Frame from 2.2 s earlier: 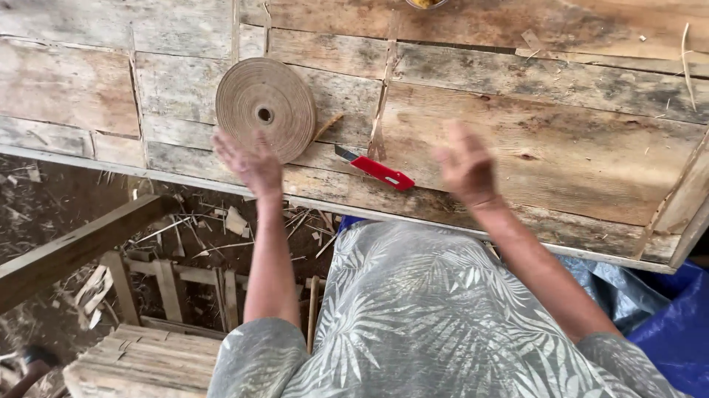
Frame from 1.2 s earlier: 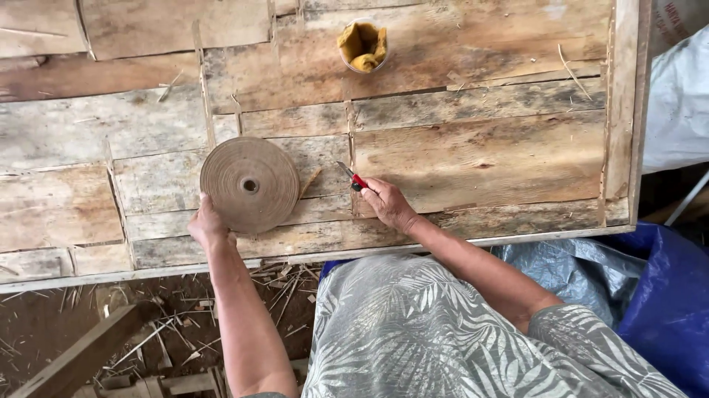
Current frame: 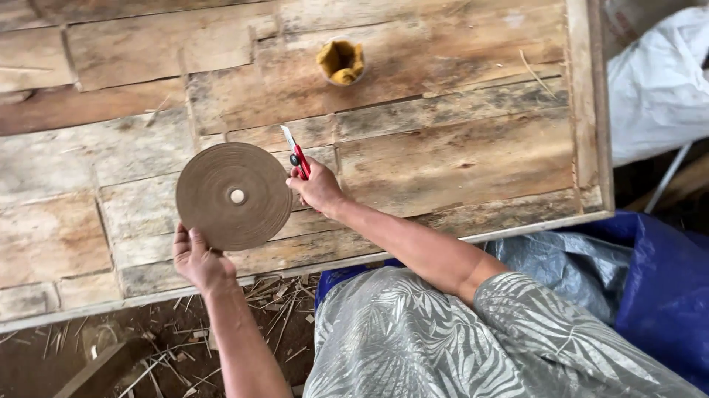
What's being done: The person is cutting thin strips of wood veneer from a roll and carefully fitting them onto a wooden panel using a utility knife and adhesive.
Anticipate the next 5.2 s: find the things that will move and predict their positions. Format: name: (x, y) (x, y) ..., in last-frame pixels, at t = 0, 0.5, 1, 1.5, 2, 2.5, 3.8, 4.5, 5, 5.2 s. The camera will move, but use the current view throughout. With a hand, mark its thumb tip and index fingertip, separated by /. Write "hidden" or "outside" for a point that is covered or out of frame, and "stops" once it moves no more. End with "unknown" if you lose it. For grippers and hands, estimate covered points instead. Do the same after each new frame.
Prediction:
roll of brown veneer tape: (236, 197) (397, 142) (428, 104) (460, 103) stops
red utility knife: (297, 156) (490, 148) (524, 111) (521, 134) (516, 127) (490, 188) (492, 161) (475, 154) (480, 163) (478, 165)
left hand: (194, 228)/(183, 222) (351, 146)/(342, 137) (390, 106)/(384, 98) (466, 155)/(463, 149) (467, 165)/(466, 161) (456, 175)/(451, 174) (459, 177)/(450, 169) (451, 173)/(446, 179) stops
right hand: (289, 179)/(293, 173) (469, 155)/(469, 150) (508, 130)/(509, 116) (505, 150)/(510, 138) (507, 138)/(512, 125) (488, 191)/(485, 184) (489, 182)/(472, 165) (476, 173)/(456, 155) (491, 168)/(471, 160) (491, 169)/(471, 163)

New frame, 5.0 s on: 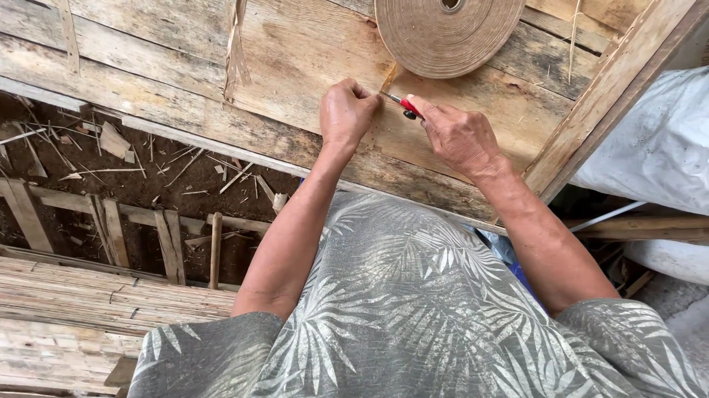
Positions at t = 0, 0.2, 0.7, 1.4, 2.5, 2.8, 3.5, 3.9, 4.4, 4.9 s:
red utility knife: (409, 107) (407, 107) (403, 108) (449, 114) (486, 97) stops
short perforated veneer tape strip: hidden hidden hidden (378, 113) (389, 154) (369, 141) (378, 62) outside hidden hidden
left hand: (380, 99)/(371, 103) (378, 99)/(370, 102) (366, 101)/(364, 100) (376, 102)/(368, 93) (367, 121)/(367, 92) (365, 104)/(365, 73) (349, 62)/(344, 16) outside outside outside
right hand: (424, 121)/(408, 96) (426, 121)/(408, 100) (428, 116)/(409, 103) (456, 124)/(454, 100) (437, 152)/(427, 155) (403, 130)/(387, 139) (402, 49)/(399, 53) outside outside outside

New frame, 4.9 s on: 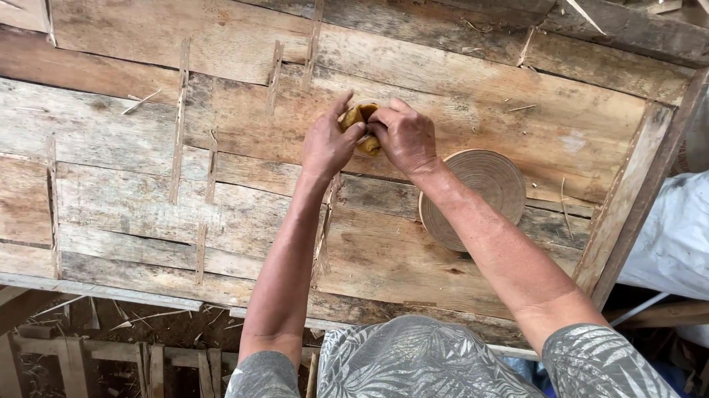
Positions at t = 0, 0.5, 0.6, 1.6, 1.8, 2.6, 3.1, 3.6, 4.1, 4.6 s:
short perforated veneer tape strip: hidden hidden hidden hidden hidden (655, 227) (703, 372) (656, 358) (633, 366) (631, 366)
left hand: (362, 128)/(353, 96) (361, 131)/(366, 99) (363, 130)/(366, 99) (372, 131)/(360, 107) (371, 131)/(362, 106) (393, 124)/(400, 106) (528, 328)/(545, 322) (570, 337)/(579, 332) (580, 333)/(584, 327) (584, 337)/(594, 330)
right hand: (372, 125)/(372, 123) (379, 126)/(384, 120) (378, 125)/(384, 121) (420, 109)/(417, 106) (419, 105)/(407, 112) (708, 259)/(699, 265) outside (678, 387)/(668, 389) (646, 390)/(638, 390) (642, 390)/(634, 390)

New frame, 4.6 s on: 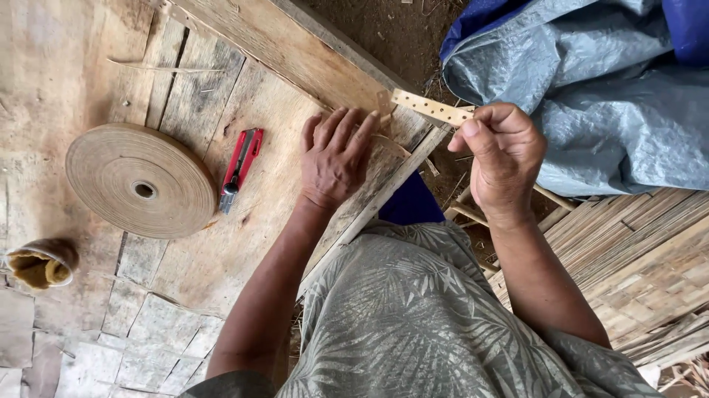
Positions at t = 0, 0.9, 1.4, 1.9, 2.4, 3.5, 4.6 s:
short perforated veneer tape strip: (432, 108) (443, 128) (384, 133) (391, 127) (389, 125) (375, 126) (378, 124)
left hand: (375, 136)/(376, 113) (376, 148)/(373, 124) (347, 141)/(336, 112) (360, 147)/(365, 122) (370, 145)/(370, 124) (367, 147)/(370, 122) (363, 147)/(359, 112)
right hand: (468, 121)/(472, 125) (472, 141)/(473, 140) (407, 136)/(405, 139) (411, 134)/(407, 135) (414, 130)/(412, 131) (389, 154)/(383, 123) (413, 150)/(406, 111)

